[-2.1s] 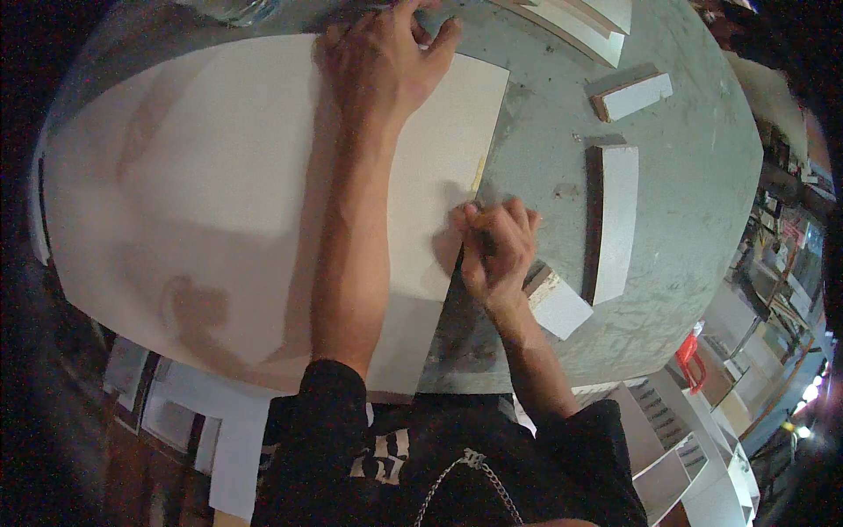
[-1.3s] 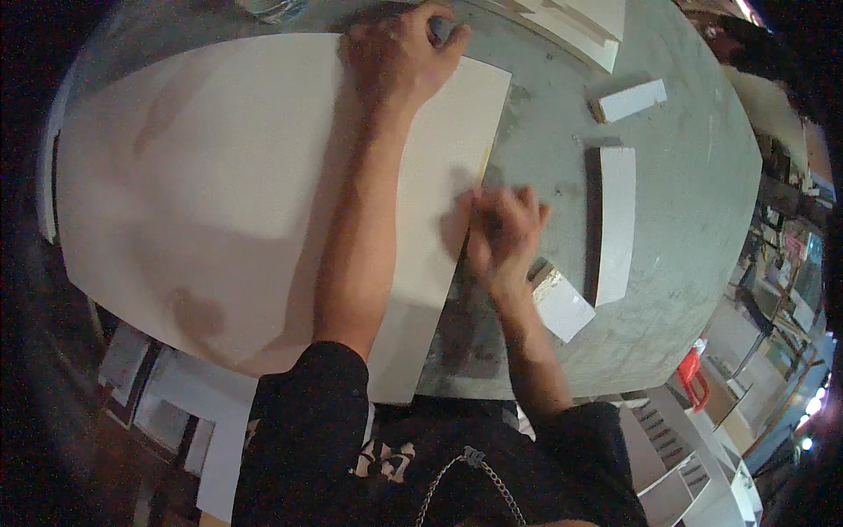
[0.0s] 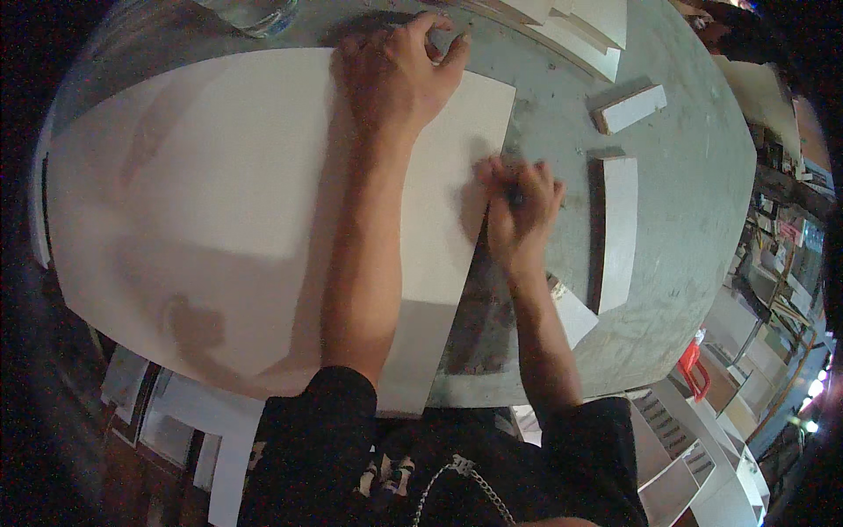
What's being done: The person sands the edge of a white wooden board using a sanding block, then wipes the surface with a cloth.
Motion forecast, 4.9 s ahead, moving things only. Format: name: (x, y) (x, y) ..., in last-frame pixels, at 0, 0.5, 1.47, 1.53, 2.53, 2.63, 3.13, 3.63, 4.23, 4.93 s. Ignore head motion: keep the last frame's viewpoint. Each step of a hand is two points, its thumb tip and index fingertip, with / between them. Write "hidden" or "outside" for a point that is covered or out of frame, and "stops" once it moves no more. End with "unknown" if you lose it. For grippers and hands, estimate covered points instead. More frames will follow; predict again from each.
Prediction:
small folded gray sandpaper piece: (495, 162) (574, 99) (500, 151) (498, 151) (482, 239) (479, 238) (485, 202) (494, 173) (490, 207) (479, 325)
left hand: (462, 43)/(440, 34) (455, 42)/(435, 31) (453, 48)/(430, 38) (459, 46)/(435, 37) (454, 46)/(431, 38) (455, 45)/(430, 36) (460, 47)/(438, 41) (465, 47)/(442, 39) (460, 59)/(433, 49) (428, 236)/(431, 184)
right hand: (485, 206)/(485, 196) (562, 114)/(562, 107) (504, 172)/(509, 164) (502, 165)/(507, 150) (486, 244)/(494, 233) (479, 246)/(485, 241) (483, 204)/(489, 218) (489, 192)/(497, 210) (484, 204)/(495, 222) (487, 340)/(482, 314)

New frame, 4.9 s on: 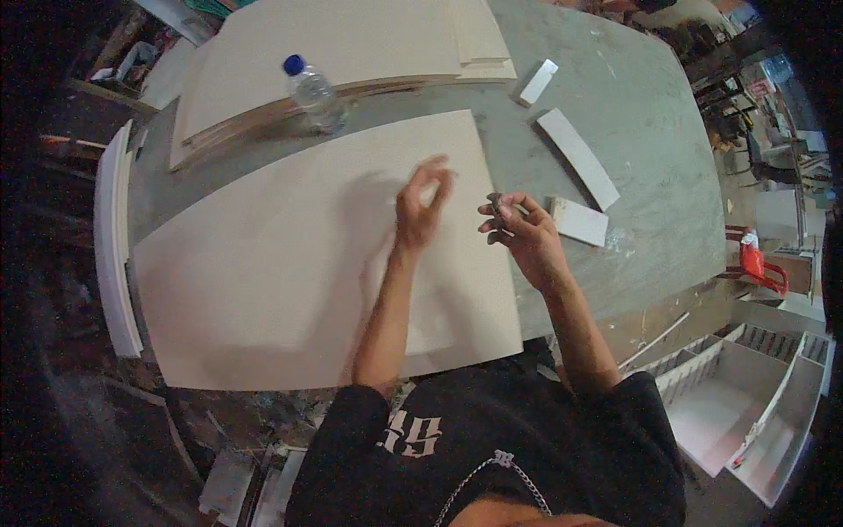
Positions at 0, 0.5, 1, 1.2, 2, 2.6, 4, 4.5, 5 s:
small folded gray sandpaper piece: (498, 207) (427, 296) (451, 255) (491, 222) (488, 192) (482, 174) (518, 150) (483, 168) (479, 176)
left hand: (455, 182)/(447, 165) (422, 301)/(412, 278) (447, 262)/(437, 242) (454, 262)/(439, 244) (463, 112)/(452, 106) (460, 106)/(451, 103) stops
right hand: (505, 209)/(498, 204) (431, 304)/(442, 305) (457, 254)/(456, 253) (487, 225)/(487, 220) (484, 196)/(491, 198) (479, 176)/(490, 186) (519, 148)/(522, 151) (484, 173)/(488, 170) (482, 179)/(486, 176)

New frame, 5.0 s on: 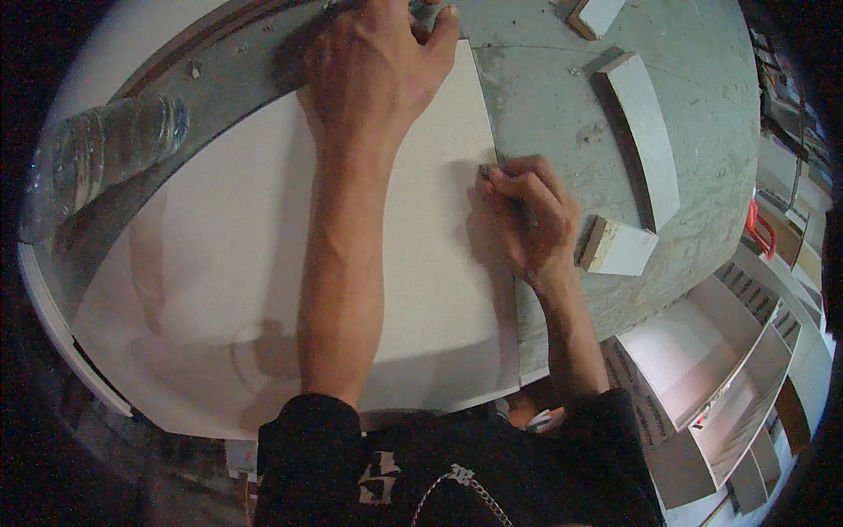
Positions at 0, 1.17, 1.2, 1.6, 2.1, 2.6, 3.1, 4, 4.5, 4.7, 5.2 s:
small folded gray sandpaper piece: (485, 171) (503, 141) (503, 140) (500, 162) (498, 168) (505, 204) (533, 103) (483, 186) (492, 153) (476, 135) (485, 172)
left hand: (450, 14)/(425, 11) (471, 13)/(448, 1) (468, 17)/(445, 4) (468, 20)/(439, 10) (457, 22)/(427, 10) (457, 19)/(429, 11) (463, 17)/(435, 6) (448, 18)/(416, 12) (457, 24)/(429, 14) (453, 21)/(425, 12) (449, 23)/(423, 11)
right hand: (489, 178)/(499, 176) (511, 182)/(511, 167) (508, 188)/(507, 173) (504, 181)/(512, 185) (500, 187)/(511, 195) (500, 203)/(508, 205) (532, 139)/(538, 132) (483, 185)/(493, 189) (484, 159)/(501, 176) (479, 146)/(497, 168) (479, 162)/(492, 174)

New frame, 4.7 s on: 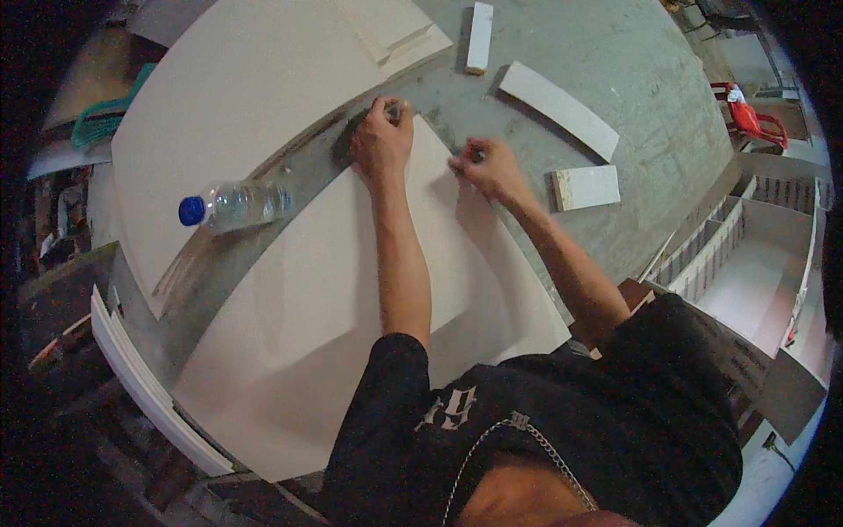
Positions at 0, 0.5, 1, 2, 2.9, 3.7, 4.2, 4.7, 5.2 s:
small folded gray sandpaper piece: (454, 162) (470, 182) (464, 154) (472, 174) (469, 173) (459, 145) (477, 73) (454, 126) (450, 148)
right hand: (459, 167)/(476, 176) (463, 176)/(476, 182) (461, 163)/(476, 167) (466, 173)/(481, 176) (466, 172)/(483, 173) (462, 153)/(479, 157) (471, 85)/(479, 93) (461, 135)/(462, 131) (454, 151)/(462, 149)

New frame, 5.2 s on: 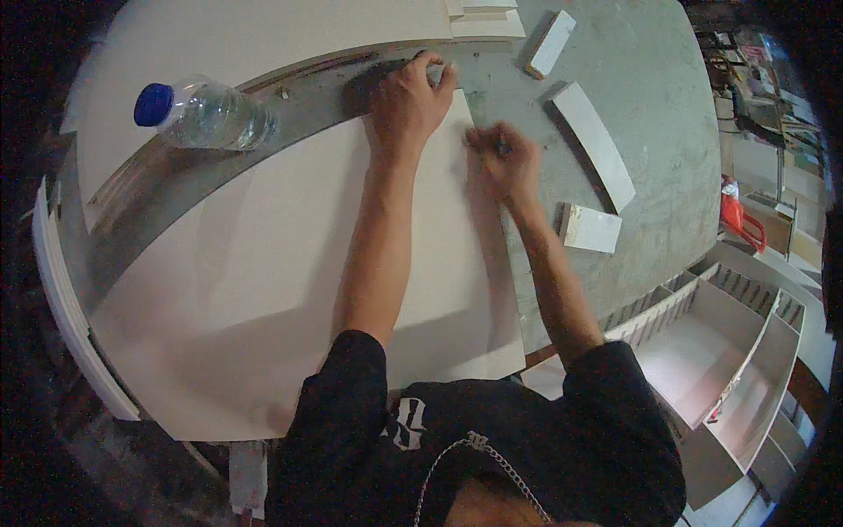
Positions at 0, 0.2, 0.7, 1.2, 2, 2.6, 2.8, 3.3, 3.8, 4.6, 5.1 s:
small folded gray sandpaper piece: (472, 134) (511, 106) (489, 189) (466, 116) (488, 186) (470, 119) (451, 86) (404, 105) (425, 95) (380, 106) (442, 95)
left hand: (454, 68)/(439, 64) (457, 66)/(442, 64) (455, 68)/(438, 68) (458, 61)/(439, 67) (450, 56)/(436, 63) (444, 52)/(432, 57) (419, 50)/(418, 57) (318, 101)/(316, 99) (265, 132)/(278, 119) (242, 150)/(217, 172) (258, 155)/(225, 154)
right hand: (476, 140)/(483, 141) (504, 109)/(510, 112) (484, 175)/(495, 190) (475, 116)/(490, 126) (494, 200)/(494, 185) (475, 130)/(480, 127) (457, 91)/(457, 84) (411, 112)/(407, 104) (423, 100)/(426, 95) (395, 103)/(397, 97) (432, 103)/(437, 93)

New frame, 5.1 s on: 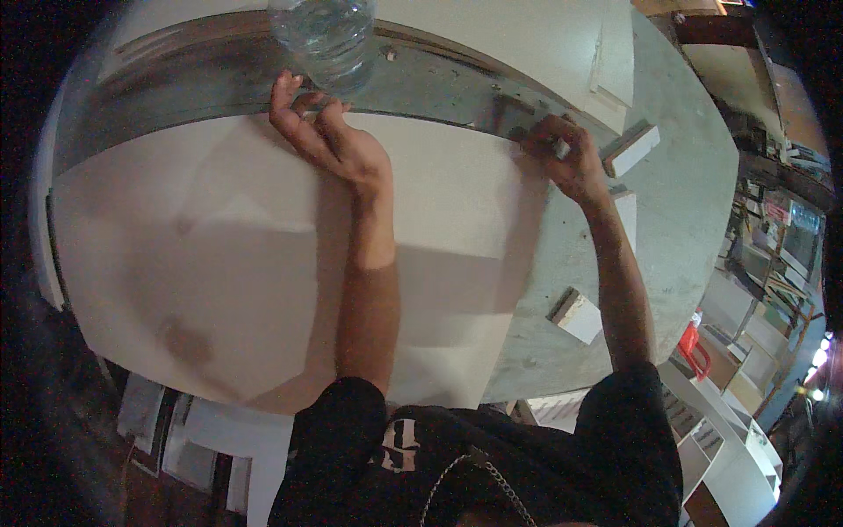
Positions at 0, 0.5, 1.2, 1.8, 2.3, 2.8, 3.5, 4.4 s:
small folded gray sandpaper piece: (527, 144) (457, 128) (488, 126) (539, 137) (398, 96) (402, 95) (357, 96) (428, 95)
left hand: (329, 99)/(293, 76) (305, 111)/(266, 101) (303, 106)/(271, 92) (298, 107)/(271, 96) (281, 121)/(251, 117) (127, 182)/(107, 180) (137, 177)/(117, 171) (136, 169)/(119, 163)
right hand: (516, 145)/(523, 138) (473, 125)/(476, 121) (500, 132)/(506, 125) (526, 138)/(530, 131) (409, 99)/(416, 97) (394, 97)/(400, 91) (359, 97)/(374, 95) (421, 97)/(434, 95)

